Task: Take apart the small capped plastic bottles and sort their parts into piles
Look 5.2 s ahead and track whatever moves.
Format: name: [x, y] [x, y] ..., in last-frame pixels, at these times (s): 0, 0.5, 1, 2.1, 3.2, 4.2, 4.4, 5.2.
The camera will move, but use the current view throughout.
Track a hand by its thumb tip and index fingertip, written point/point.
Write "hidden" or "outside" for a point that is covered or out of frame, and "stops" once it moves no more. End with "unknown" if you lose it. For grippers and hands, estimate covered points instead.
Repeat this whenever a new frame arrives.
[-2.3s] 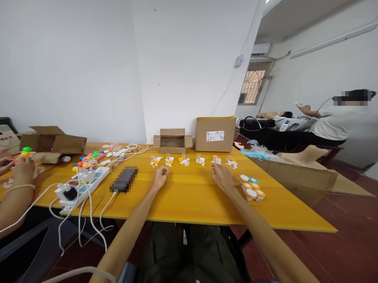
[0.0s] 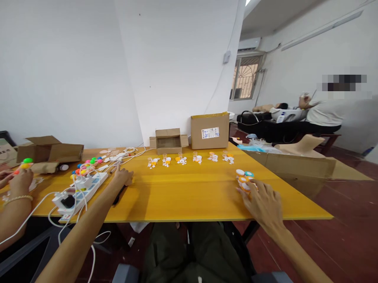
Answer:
small orange and white plastic bottle: [245, 188] [227, 189] [180, 176] [177, 174] stops
right hand: [240, 186]/[242, 183] [225, 192]/[221, 187] [181, 183]/[178, 175] [177, 176]/[177, 173] stops

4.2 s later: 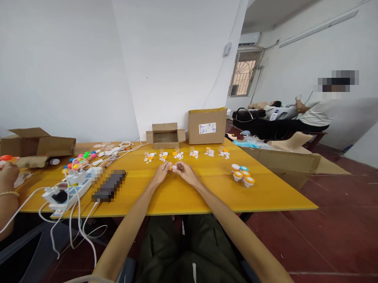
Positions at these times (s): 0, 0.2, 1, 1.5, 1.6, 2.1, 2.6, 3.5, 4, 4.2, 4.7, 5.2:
clear plastic cap: hidden hidden hidden hidden hidden hidden hidden hidden [177, 168] [178, 167] [188, 164] hidden
left hand: [173, 163]/[171, 169] [173, 163]/[171, 169] [173, 163]/[171, 170] [174, 163]/[171, 170] [174, 163]/[171, 170] [174, 164]/[170, 171] [174, 164]/[170, 171] [174, 164]/[170, 171] [173, 163]/[170, 170] [171, 162]/[170, 168] [176, 170]/[169, 168] [178, 174]/[172, 168]
right hand: [171, 170]/[174, 169] [171, 171]/[173, 168] [171, 170]/[172, 169] [171, 171]/[173, 169] [171, 172]/[172, 168] [170, 172]/[173, 169] [171, 173]/[174, 169] [172, 171]/[173, 170] [174, 173]/[174, 168] [176, 170]/[175, 166] [185, 166]/[182, 161] [181, 165]/[179, 160]

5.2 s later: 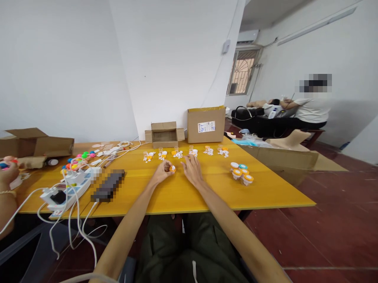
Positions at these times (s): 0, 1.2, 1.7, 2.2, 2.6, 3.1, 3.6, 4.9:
left hand: [177, 173]/[171, 167] [180, 176]/[176, 172] [180, 175]/[177, 171] [180, 176]/[177, 172] [180, 176]/[177, 171] [179, 176]/[177, 171] stops
right hand: [181, 164]/[179, 159] [174, 171]/[172, 172] stops

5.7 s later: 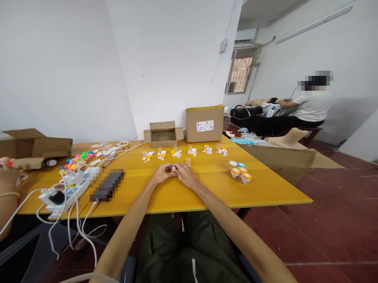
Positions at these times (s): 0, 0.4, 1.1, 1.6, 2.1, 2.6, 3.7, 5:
round white plastic lid: hidden [174, 167] [177, 163] [189, 159] [184, 161] hidden hidden hidden
left hand: [180, 176]/[174, 172] [179, 175]/[174, 172] [173, 173]/[175, 170] [170, 174]/[174, 169] [169, 173]/[172, 169] [174, 167]/[173, 167] stops
right hand: [174, 171]/[170, 171] [174, 171]/[171, 171] [176, 165]/[173, 164] [187, 158]/[185, 156] [182, 162]/[181, 159] [172, 168]/[173, 167] [173, 165]/[175, 170] [173, 165]/[176, 172]

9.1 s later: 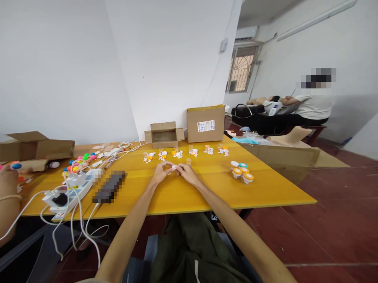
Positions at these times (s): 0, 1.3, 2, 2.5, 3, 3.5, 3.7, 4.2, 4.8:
right hand: [173, 167]/[175, 173] [174, 166]/[177, 174] [174, 166]/[177, 175] [174, 166]/[177, 174] [174, 167]/[177, 175] [175, 167]/[177, 174] [175, 167]/[177, 174] [174, 165]/[176, 174] [181, 160]/[181, 167]

